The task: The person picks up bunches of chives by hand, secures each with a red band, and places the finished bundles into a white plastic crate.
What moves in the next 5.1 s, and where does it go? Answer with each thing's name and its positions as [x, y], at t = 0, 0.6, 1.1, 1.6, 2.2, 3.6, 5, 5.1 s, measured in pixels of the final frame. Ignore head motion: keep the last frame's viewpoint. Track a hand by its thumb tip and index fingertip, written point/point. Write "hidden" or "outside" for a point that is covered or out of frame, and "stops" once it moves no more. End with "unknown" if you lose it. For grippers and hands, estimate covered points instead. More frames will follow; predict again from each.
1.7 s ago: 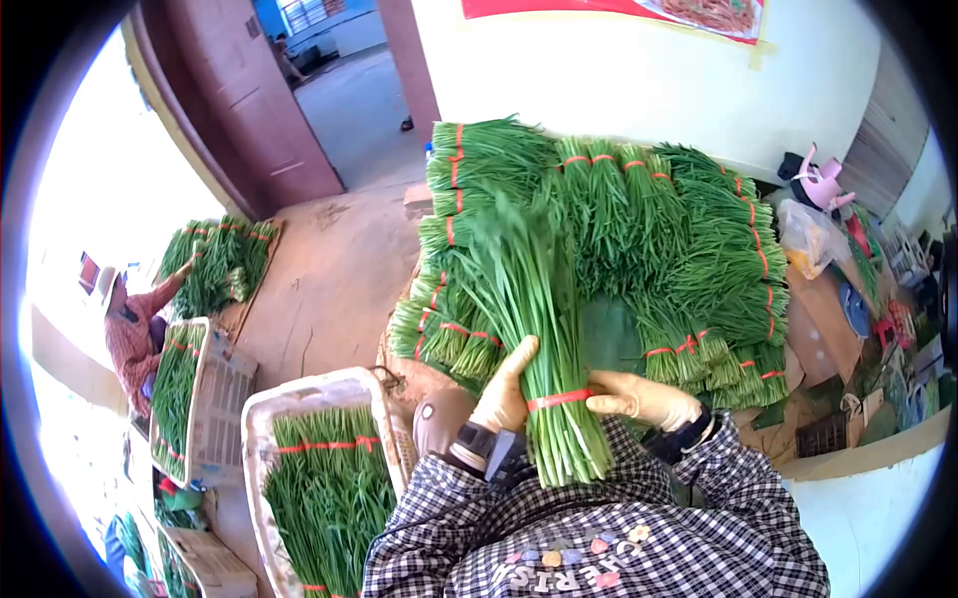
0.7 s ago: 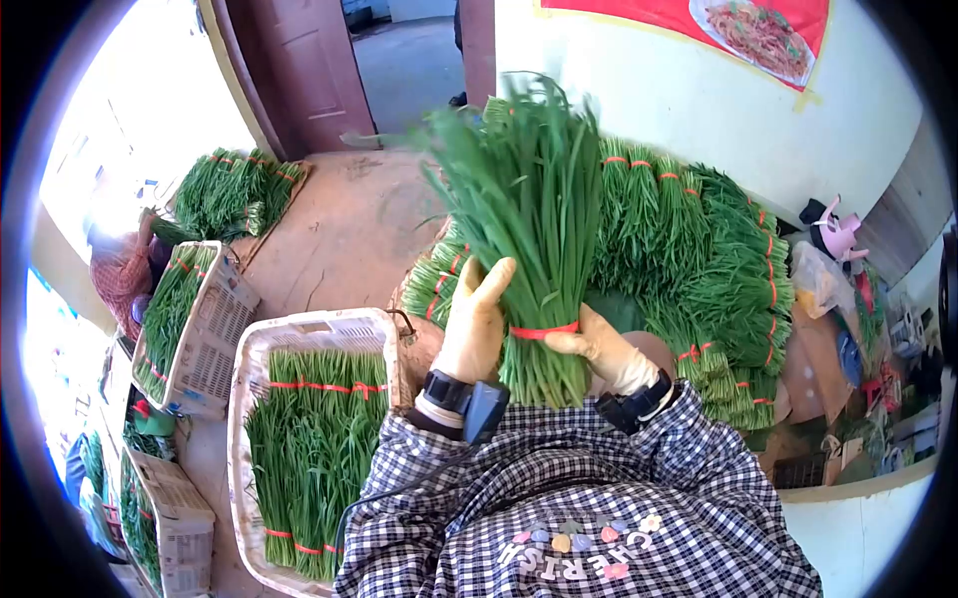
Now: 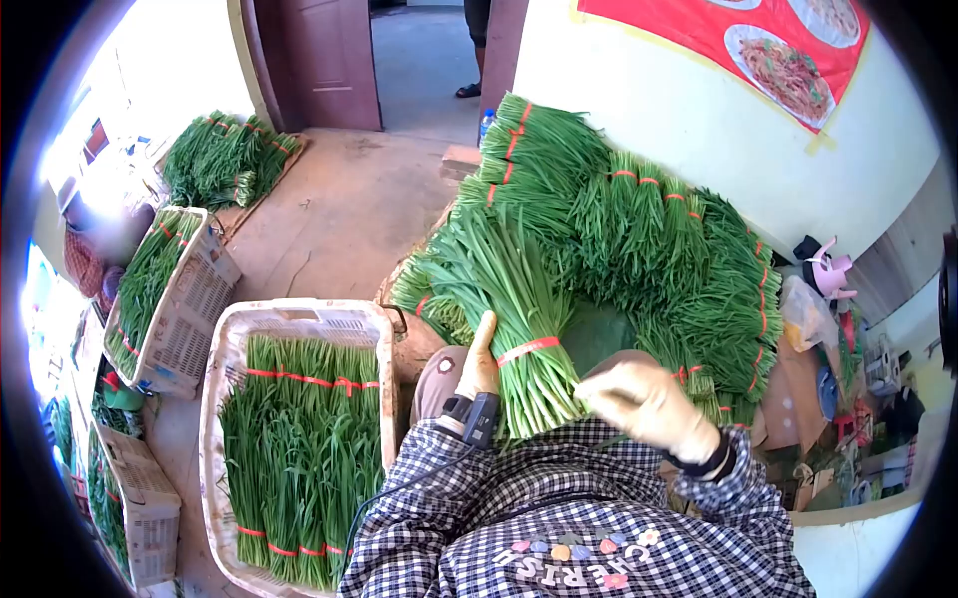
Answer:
chive bunch with red band: [512, 317] [507, 316] [460, 313] [465, 315] [461, 313] [459, 317] [447, 314] [441, 307]
left hand: [485, 309]/[528, 307] [478, 308]/[527, 308] [415, 304]/[470, 285] [432, 309]/[480, 292] [424, 309]/[477, 298] [425, 306]/[460, 291] [407, 308]/[464, 291] [397, 304]/[450, 286]
right hand: [595, 396]/[585, 383] [567, 385]/[563, 374] [585, 378]/[593, 377] [541, 374]/[528, 354] [523, 361]/[514, 336] [548, 407]/[543, 389] [546, 430]/[548, 448] [600, 435]/[601, 450]

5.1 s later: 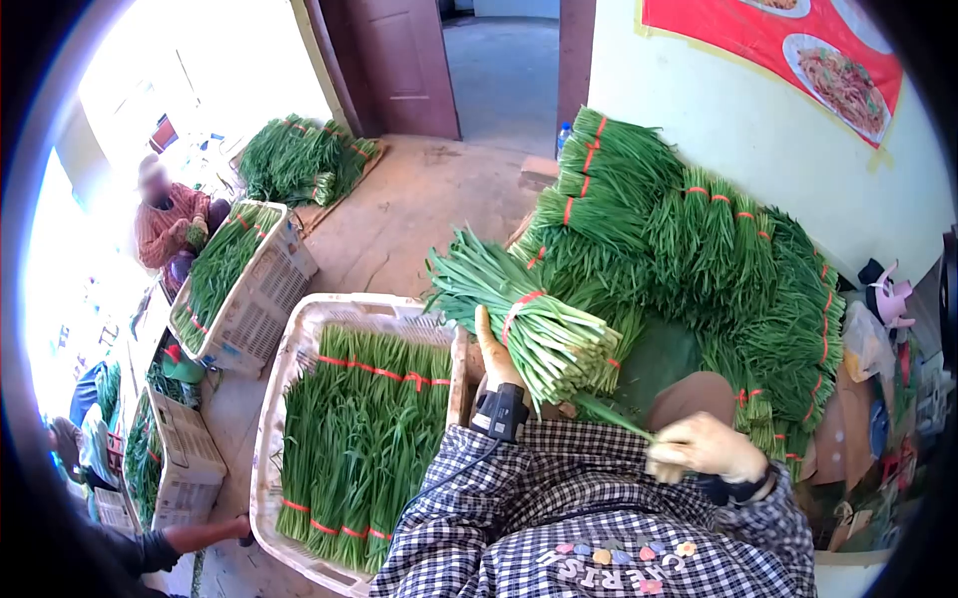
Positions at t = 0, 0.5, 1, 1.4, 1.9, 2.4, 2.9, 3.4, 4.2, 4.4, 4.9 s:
chive bunch with red band: [516, 311] [513, 301] [532, 304] [518, 292] [521, 307] [535, 358] [535, 367] [519, 376] [530, 378] [523, 386] [497, 367]
left hand: [475, 306]/[526, 292] [469, 295]/[521, 280] [486, 292]/[542, 270] [477, 284]/[524, 273] [496, 345]/[512, 337] [510, 389]/[524, 379] [513, 405]/[518, 389] [506, 408]/[511, 390] [518, 419]/[518, 400] [520, 424]/[516, 394] [493, 421]/[474, 378]
right hand: [654, 445]/[653, 460] [724, 459]/[734, 443] [587, 407]/[577, 408] [714, 468]/[723, 456] [606, 360]/[602, 340] [599, 368]/[597, 338] [585, 383]/[594, 379] [615, 386]/[610, 374] [561, 369]/[562, 351] [561, 366]/[560, 358] [642, 348]/[627, 349]

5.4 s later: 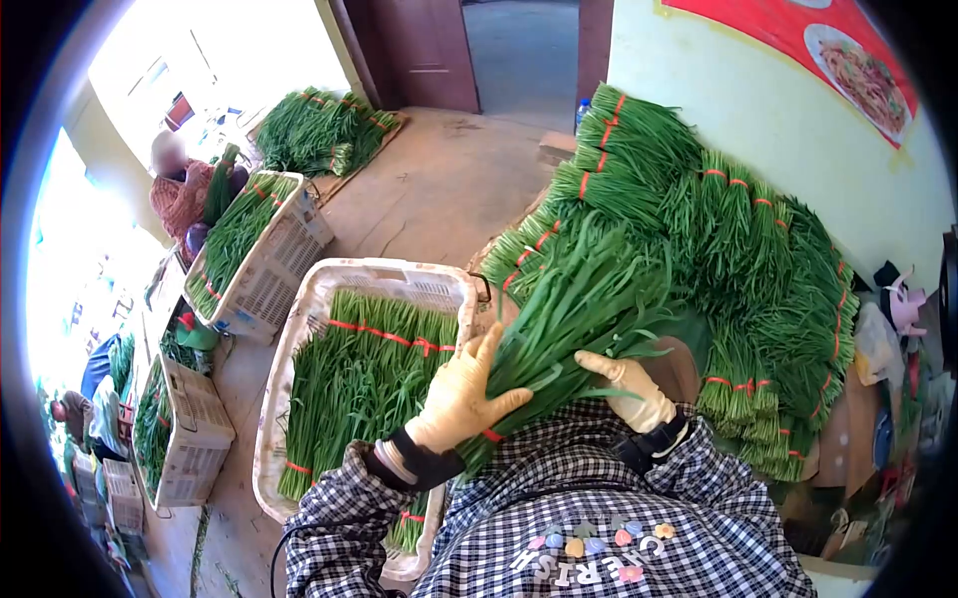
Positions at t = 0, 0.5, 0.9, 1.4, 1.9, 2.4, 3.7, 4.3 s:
chive bunch with red band: [557, 341] [569, 342] [565, 340] [569, 343] [547, 343] [542, 346] [543, 364] [539, 358]
left hand: [528, 392]/[495, 321] [540, 352]/[531, 330] [538, 342]/[533, 327] [542, 340]/[542, 326] [523, 329]/[525, 321] [530, 334]/[531, 321] [511, 410]/[514, 393] [521, 402]/[522, 386]
right hand: [582, 359]/[571, 341] [590, 373]/[582, 363] [634, 391]/[632, 377] [631, 355]/[626, 336] [568, 374]/[567, 357] [580, 301]/[580, 304] [594, 305]/[592, 313] [546, 332]/[550, 329]

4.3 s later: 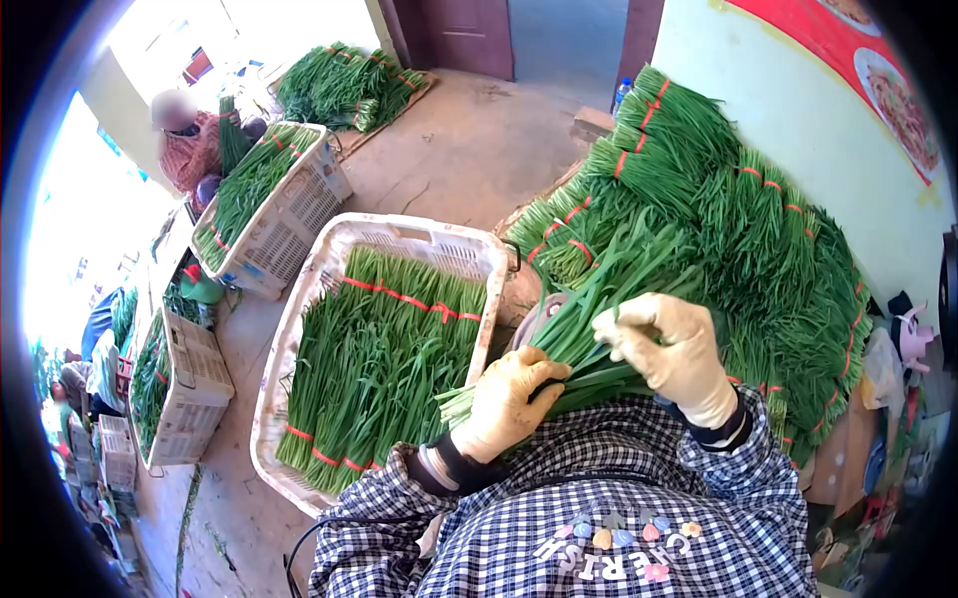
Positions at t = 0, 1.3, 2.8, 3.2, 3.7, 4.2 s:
chive bunch with red band: [584, 341] [607, 343] [604, 337] [602, 335] [604, 333] [607, 328]
left hand: [559, 385]/[564, 369] [545, 382]/[561, 358] [548, 373]/[557, 353] [551, 378]/[561, 356] [559, 382]/[564, 365] [547, 364]/[550, 342]
right hand: [609, 317]/[612, 314] [542, 411]/[546, 403] [671, 359]/[653, 359] [635, 356]/[619, 358] [587, 357]/[579, 355] [582, 420]/[581, 406]

